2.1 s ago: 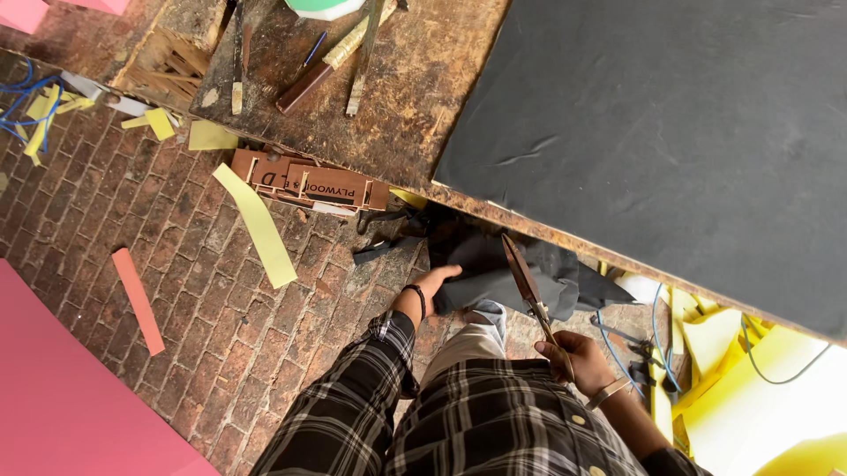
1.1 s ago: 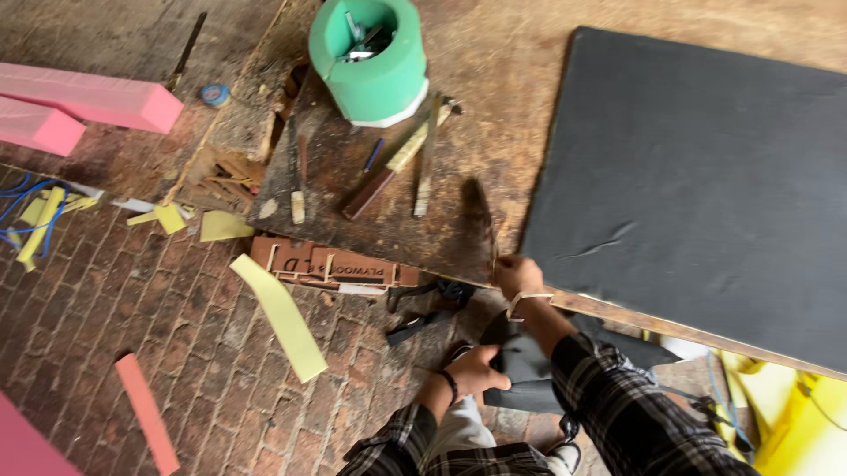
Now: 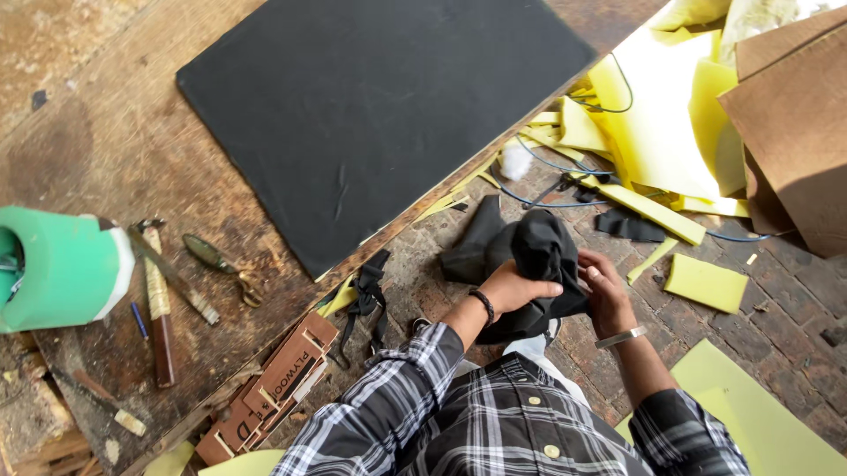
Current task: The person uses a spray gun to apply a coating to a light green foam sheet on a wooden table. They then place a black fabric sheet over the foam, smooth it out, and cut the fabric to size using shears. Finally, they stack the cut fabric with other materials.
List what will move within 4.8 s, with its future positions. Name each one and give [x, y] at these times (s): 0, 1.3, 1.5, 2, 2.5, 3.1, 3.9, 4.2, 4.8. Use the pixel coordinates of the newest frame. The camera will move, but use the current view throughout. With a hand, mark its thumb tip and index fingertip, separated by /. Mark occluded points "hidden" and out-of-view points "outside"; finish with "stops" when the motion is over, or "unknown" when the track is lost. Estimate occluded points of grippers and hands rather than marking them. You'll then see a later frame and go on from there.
large black fabric offcut: [529, 271] [767, 209] [817, 221] outside outside outside outside outside outside
left hand: [562, 294]/[557, 274] [743, 185]/[742, 201] [822, 199]/[812, 235] [786, 181]/[757, 176] [770, 200]/[755, 203] [763, 203]/[750, 206] [747, 210]/[733, 213] [720, 218]/[711, 222] [563, 200]/[560, 201]
right hand: [592, 272]/[572, 260] [793, 244]/[795, 256] outside/[815, 229] outside outside outside outside [783, 257]/[780, 256] [639, 185]/[632, 176]

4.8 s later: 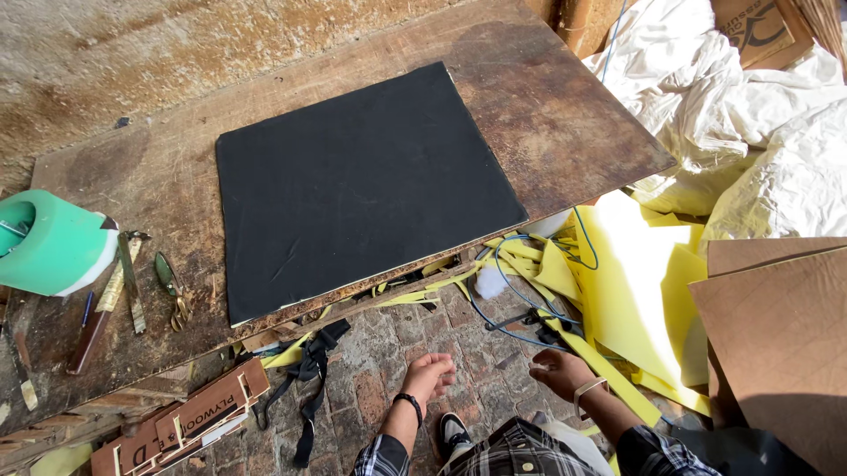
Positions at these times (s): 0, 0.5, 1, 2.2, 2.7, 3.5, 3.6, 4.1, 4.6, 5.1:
black and brown foam panel: [360, 189] [353, 194] [373, 201] [446, 111] [474, 149] [468, 184] [461, 188] [383, 222] [374, 225] [369, 225]
left hand: [448, 360]/[449, 360] [423, 298]/[425, 296] [428, 272]/[430, 271] [330, 248]/[361, 253] [386, 278]/[389, 287] [364, 250]/[369, 260] [353, 261]/[352, 268] [295, 347]/[298, 359] [297, 351]/[306, 361] [296, 372]/[304, 377]
right hand: [532, 371]/[535, 359] [502, 234]/[512, 213] [485, 186]/[500, 182] [400, 280]/[386, 272] [502, 246]/[521, 249] [466, 256]/[466, 264] [455, 261]/[455, 271] [439, 284]/[443, 292] [433, 299]/[435, 315] [382, 318]/[389, 329]

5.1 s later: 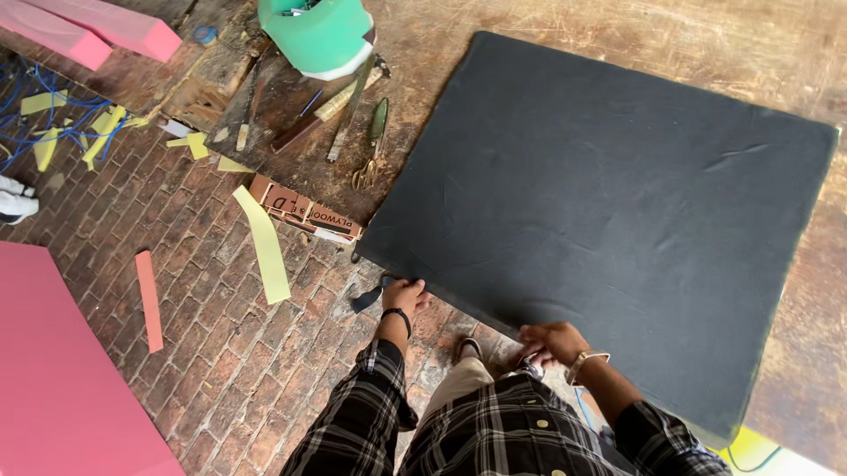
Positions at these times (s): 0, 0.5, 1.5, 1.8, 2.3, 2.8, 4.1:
brass-handled shears: [373, 143] [373, 143] [393, 176] [480, 249] [606, 341] [672, 323] [795, 387]
black and brown foam panel: [602, 218] [611, 230] [608, 174] stops
left hand: [420, 280]/[421, 286] [345, 201]/[346, 204] [409, 179]/[401, 190] [485, 270]/[478, 280] [589, 361]/[605, 368] [662, 347]/[677, 352] [730, 373]/[727, 380]
right hand: [525, 330]/[520, 340] [468, 277]/[469, 283] [460, 318]/[457, 320] [477, 325]/[474, 329] [583, 406]/[576, 382] [634, 369]/[624, 368] [841, 428]/[844, 428]

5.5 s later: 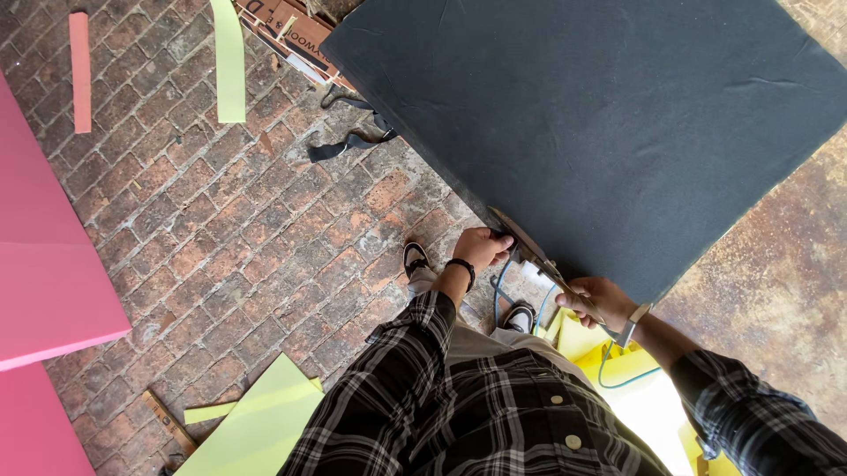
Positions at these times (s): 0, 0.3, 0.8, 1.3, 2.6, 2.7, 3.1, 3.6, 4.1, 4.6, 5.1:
brass-handled shears: [539, 260] [523, 230] [480, 175] [423, 113] [322, 24] [312, 10] outside outside outside stops
black and brown foam panel: [589, 119] [589, 119] [589, 119] [589, 119] [589, 119] [589, 119] [589, 119] [589, 119] [589, 119] outside outside
thin black fabric strip: [495, 234] [495, 245] [491, 221] [456, 199] [359, 82] [354, 77] [324, 105] [256, 40] hidden hidden hidden
left hand: [511, 239]/[508, 248] [511, 233]/[505, 241] [506, 236]/[499, 238] [468, 238]/[453, 242] [374, 110]/[371, 116] [367, 110]/[367, 115] [323, 122]/[323, 126] [237, 4]/[241, 15] outside outside outside
right hand: [559, 298]/[565, 308] [542, 262]/[553, 273] [501, 209]/[509, 224] [450, 155]/[461, 169] [363, 78]/[385, 95] [350, 64]/[371, 83] [321, 51]/[344, 64] outside outside [362, 58]/[384, 17] outside/[417, 11]

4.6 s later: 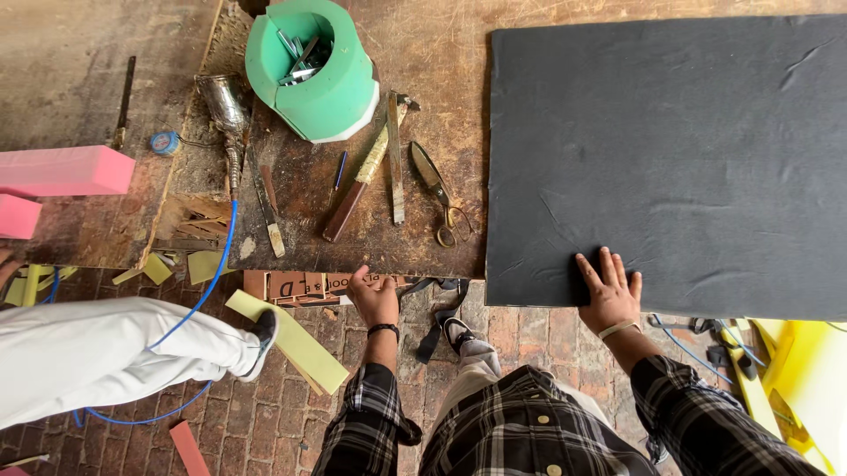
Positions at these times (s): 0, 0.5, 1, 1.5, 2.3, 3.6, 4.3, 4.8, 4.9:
black and brown foam panel: [668, 165] [667, 164] [809, 274] [760, 388] outside outside outside outside [838, 449]
left hand: [387, 278]/[365, 267] [493, 274]/[491, 265] [649, 330]/[624, 330] [748, 375]/[736, 365] outside outside outside outside outside
right hand: [586, 300]/[579, 255] [736, 253]/[703, 243] outside outside outside outside outside outside outside

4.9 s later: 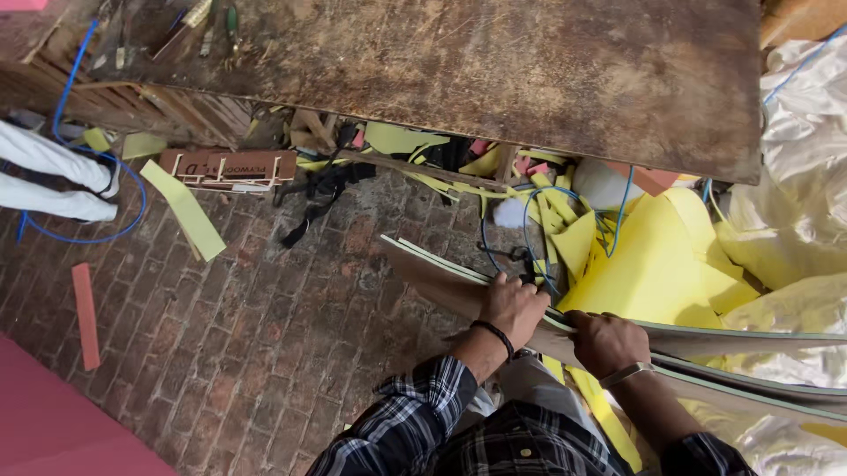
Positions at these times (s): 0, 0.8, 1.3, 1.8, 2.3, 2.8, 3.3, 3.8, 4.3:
black and brown foam panel: [609, 346] [381, 234] [267, 256] [194, 292] [172, 299] [144, 261] [109, 235] [100, 231] [155, 200]
stack of brown foam panels: [615, 332] [380, 224] [253, 246] [177, 277] [157, 289] [131, 255] [98, 230] [93, 228] [144, 194]
left hand: [532, 314]/[539, 303] [347, 262]/[343, 259] [266, 273]/[241, 285] [204, 296]/[197, 303] [179, 304]/[173, 307] [169, 336]/[168, 335] [133, 318]/[127, 312] [114, 300]/[106, 297] [126, 297]/[123, 281]
right hand: [577, 329]/[570, 320] [415, 222]/[409, 212] [272, 227]/[256, 234] [184, 269]/[172, 283] [165, 274]/[162, 291] [141, 235]/[132, 252] [112, 213]/[92, 224] [113, 198]/[92, 202] [159, 186]/[145, 187]

